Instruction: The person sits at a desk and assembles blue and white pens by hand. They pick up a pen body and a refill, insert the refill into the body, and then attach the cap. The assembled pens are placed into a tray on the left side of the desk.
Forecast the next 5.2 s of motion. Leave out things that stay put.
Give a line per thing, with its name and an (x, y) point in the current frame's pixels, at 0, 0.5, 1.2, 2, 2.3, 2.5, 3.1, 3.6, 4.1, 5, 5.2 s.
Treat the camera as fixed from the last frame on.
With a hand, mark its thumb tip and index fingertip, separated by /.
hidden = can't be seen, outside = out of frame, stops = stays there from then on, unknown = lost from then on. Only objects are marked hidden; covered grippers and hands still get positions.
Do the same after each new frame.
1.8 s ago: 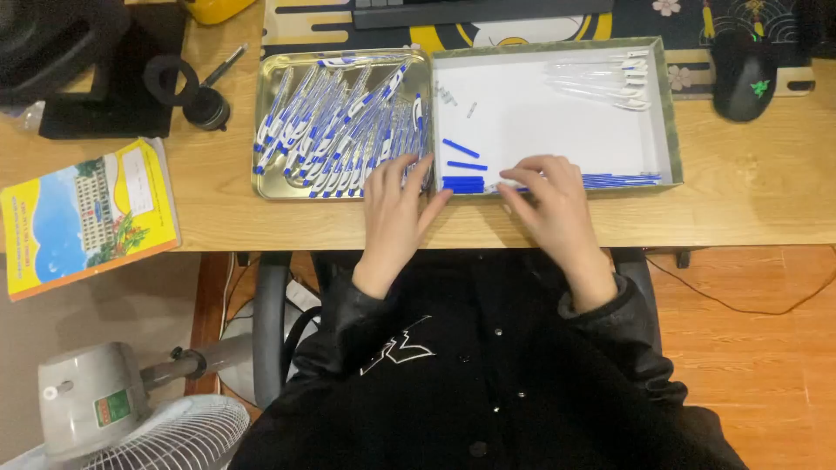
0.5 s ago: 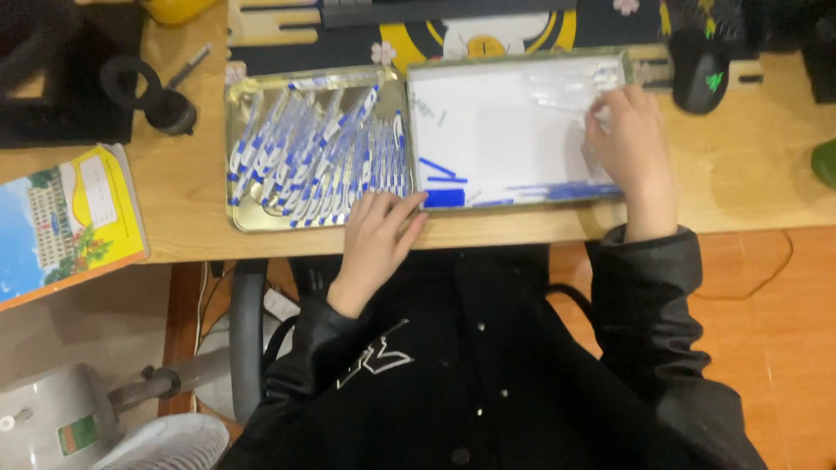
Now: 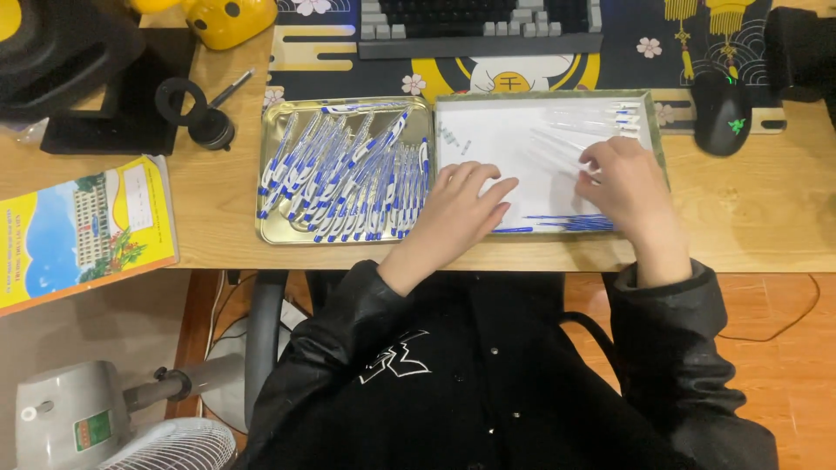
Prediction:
clear pen barrel with white clip: (564, 157) (433, 148) (458, 169) (495, 204) (490, 207) (490, 212) (491, 208) (484, 209) stops
thin blue ink refill: hidden hidden hidden hidden hidden hidden hidden hidden (589, 207) (573, 173) (565, 186)
left hand: (503, 204)/(513, 183) (429, 153)/(433, 131) (468, 172)/(470, 157) (514, 207)/(515, 186) (511, 211)/(511, 193) (510, 211)/(510, 194) (507, 213)/(508, 195) (505, 205)/(503, 194) (495, 204)/(508, 184) (507, 214)/(511, 199) (503, 209)/(505, 194)
right hand: (580, 177)/(587, 162) (498, 144)/(489, 124) (479, 172)/(482, 165) (531, 199)/(540, 195) (522, 202)/(529, 196) (522, 202)/(527, 194) (521, 209)/(514, 186) (584, 224)/(585, 231) (582, 177)/(582, 171) (524, 188)/(528, 185) (519, 192)/(518, 189)

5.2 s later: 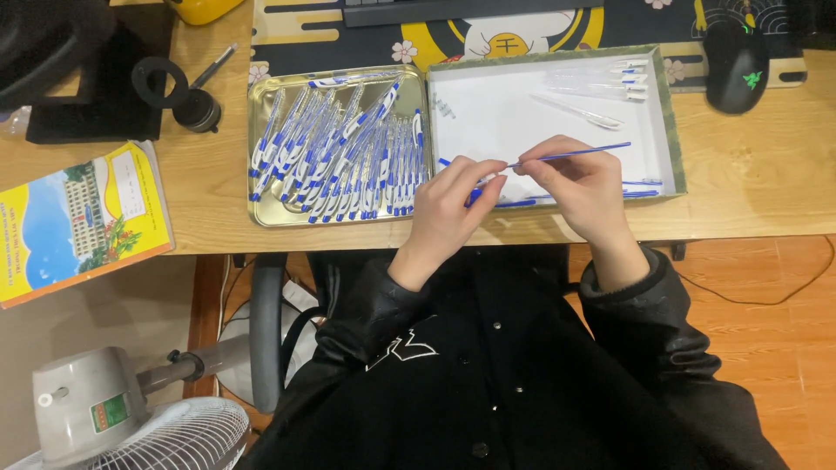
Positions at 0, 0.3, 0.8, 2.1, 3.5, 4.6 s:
thin blue ink refill: (570, 154) (542, 155) (554, 149) (525, 152) hidden hidden
right hand: (520, 163)/(519, 159) (503, 167)/(503, 163) (510, 162)/(504, 158) (523, 155)/(506, 135) (518, 155)/(512, 148) (505, 177)/(502, 168)

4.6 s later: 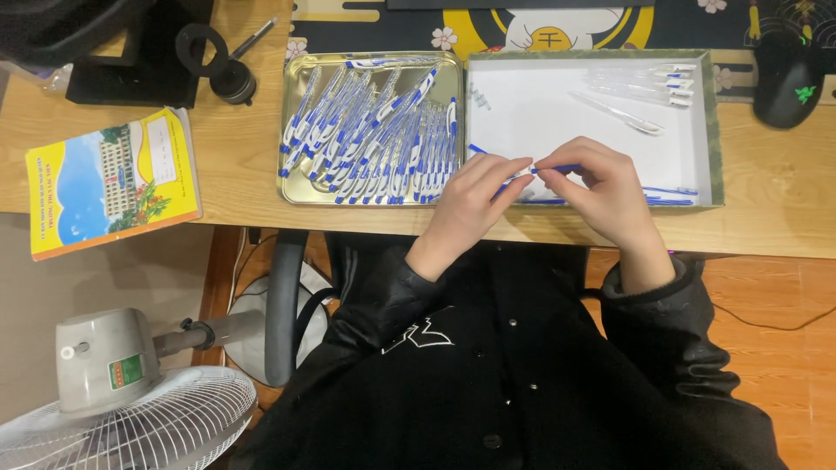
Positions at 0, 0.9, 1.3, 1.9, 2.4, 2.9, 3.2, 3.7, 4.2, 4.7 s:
clear pen barrel with white clip: (508, 181) (517, 184) (523, 184) (511, 183) (509, 176) (489, 139) (491, 143) (500, 143) (505, 153) (493, 157)
blue pen plunger cap: (558, 168) (560, 171) (568, 176) (565, 171) (538, 166) (530, 128) (530, 133) (536, 134) (543, 146) (535, 145)
left hand: (528, 181)/(534, 161) (531, 188)/(537, 169) (526, 189)/(542, 170) (534, 189)/(528, 142) (515, 184)/(518, 171) (502, 146)/(494, 128) (503, 152)/(494, 135) (504, 153)/(497, 139) (505, 162)/(508, 142) (500, 166)/(493, 142)
right hand: (541, 173)/(539, 164) (545, 182)/(544, 164) (547, 182)/(542, 174) (595, 174)/(604, 93) (533, 174)/(528, 155) (610, 121)/(601, 113) (593, 126)/(585, 124) (584, 138)/(572, 133) (541, 173)/(548, 125) (549, 174)/(539, 136)

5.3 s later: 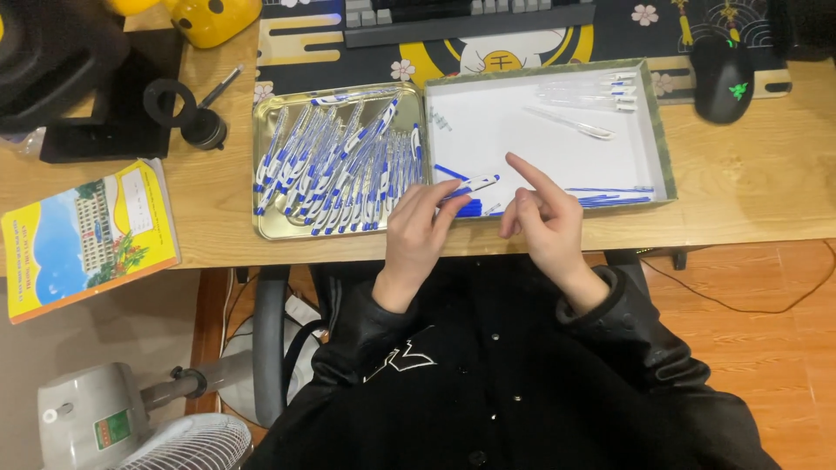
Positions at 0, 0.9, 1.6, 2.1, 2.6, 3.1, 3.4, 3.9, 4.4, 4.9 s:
clear pen barrel with white clip: (456, 193) (459, 187) (435, 180) (350, 143) (348, 144) hidden hidden hidden hidden hidden
clear pen barrel with white clip: (570, 123) (570, 123) (570, 123) (570, 123) (570, 123) (559, 124) (498, 177) (434, 127) (436, 127) (440, 131)
blue pen plunger cap: (495, 179) (496, 172) (466, 154) hidden hidden hidden hidden hidden hidden hidden
left hand: (467, 199)/(460, 181) (464, 197)/(456, 179) (444, 188)/(433, 174) (365, 147)/(348, 144) (449, 168)/(451, 160) (446, 165)/(446, 158) (466, 176)/(455, 143) (418, 155)/(414, 147) stops
right hand: (520, 194)/(505, 156) (514, 200)/(506, 157) (513, 194)/(506, 150) (555, 167)/(546, 133) (586, 129)/(585, 120) (577, 123)/(580, 125) (506, 183)/(501, 172) (487, 154)/(481, 124) (448, 134)/(444, 133) (456, 122)/(449, 119)

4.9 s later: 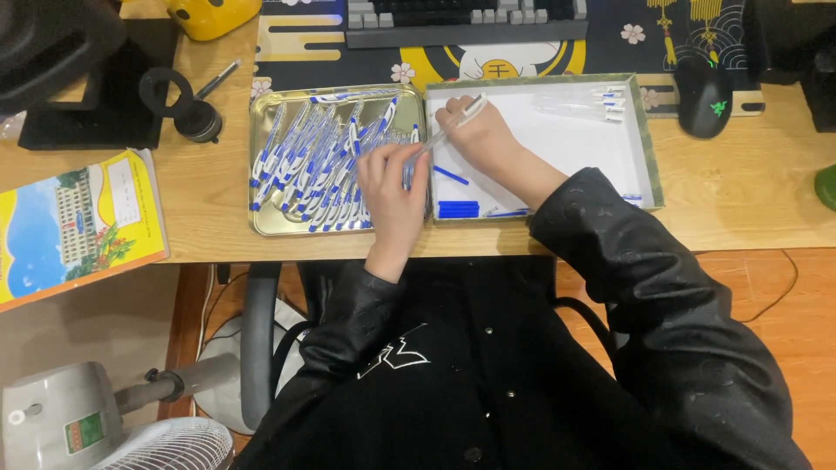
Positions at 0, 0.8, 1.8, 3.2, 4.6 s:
clear pen barrel with white clip: (447, 131) (483, 164) (490, 160) (477, 160) (474, 159)
small metal spring: hidden (571, 141) (542, 147) hidden hidden
left hand: (425, 155)/(423, 148) (451, 174)/(449, 164) stops
right hand: (455, 126)/(449, 122) (574, 138)/(580, 130) (549, 145)/(546, 138) (602, 198)/(601, 208) (599, 141)/(582, 140)

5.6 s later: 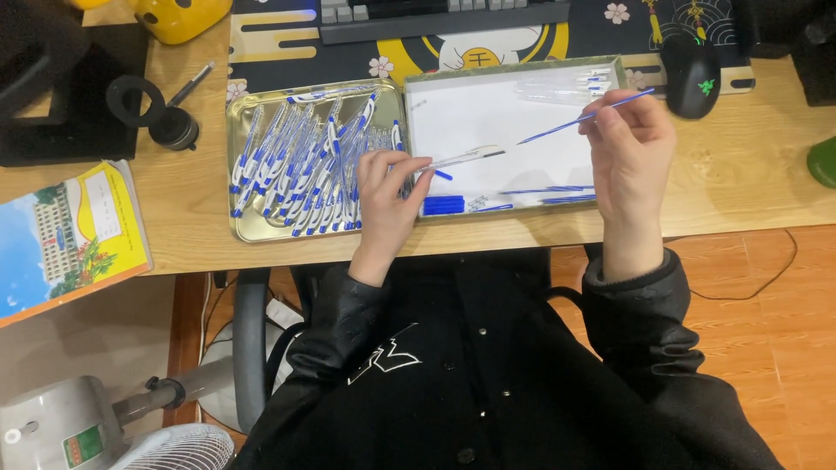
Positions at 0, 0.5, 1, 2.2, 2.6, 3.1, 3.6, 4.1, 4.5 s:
clear pen barrel with white clip: (457, 159) (456, 158) (433, 141) (433, 138) (432, 138) (435, 135) (442, 149) (451, 158) (454, 162)
thin blue ink refill: (587, 116) (557, 123) (426, 146) (429, 144) (426, 145) (431, 140) (436, 151) (444, 160) (447, 164)
blue pen plunger cap: hidden hidden (442, 199) (450, 186) (431, 184) (445, 162) (545, 133) (531, 143) (523, 151)
left hand: (431, 170)/(430, 161) (429, 171)/(430, 161) (418, 164)/(414, 155) (419, 165)/(415, 155) (417, 166)/(413, 156) (420, 166)/(416, 154) (419, 170)/(417, 160) stops
right hand: (600, 109)/(605, 100) (560, 118)/(569, 103) (455, 199)/(454, 192) (455, 197)/(451, 181) (428, 193)/(423, 177) (438, 167)/(434, 160) (546, 129)/(534, 123) (530, 140)/(521, 136) (519, 146)/(510, 146)

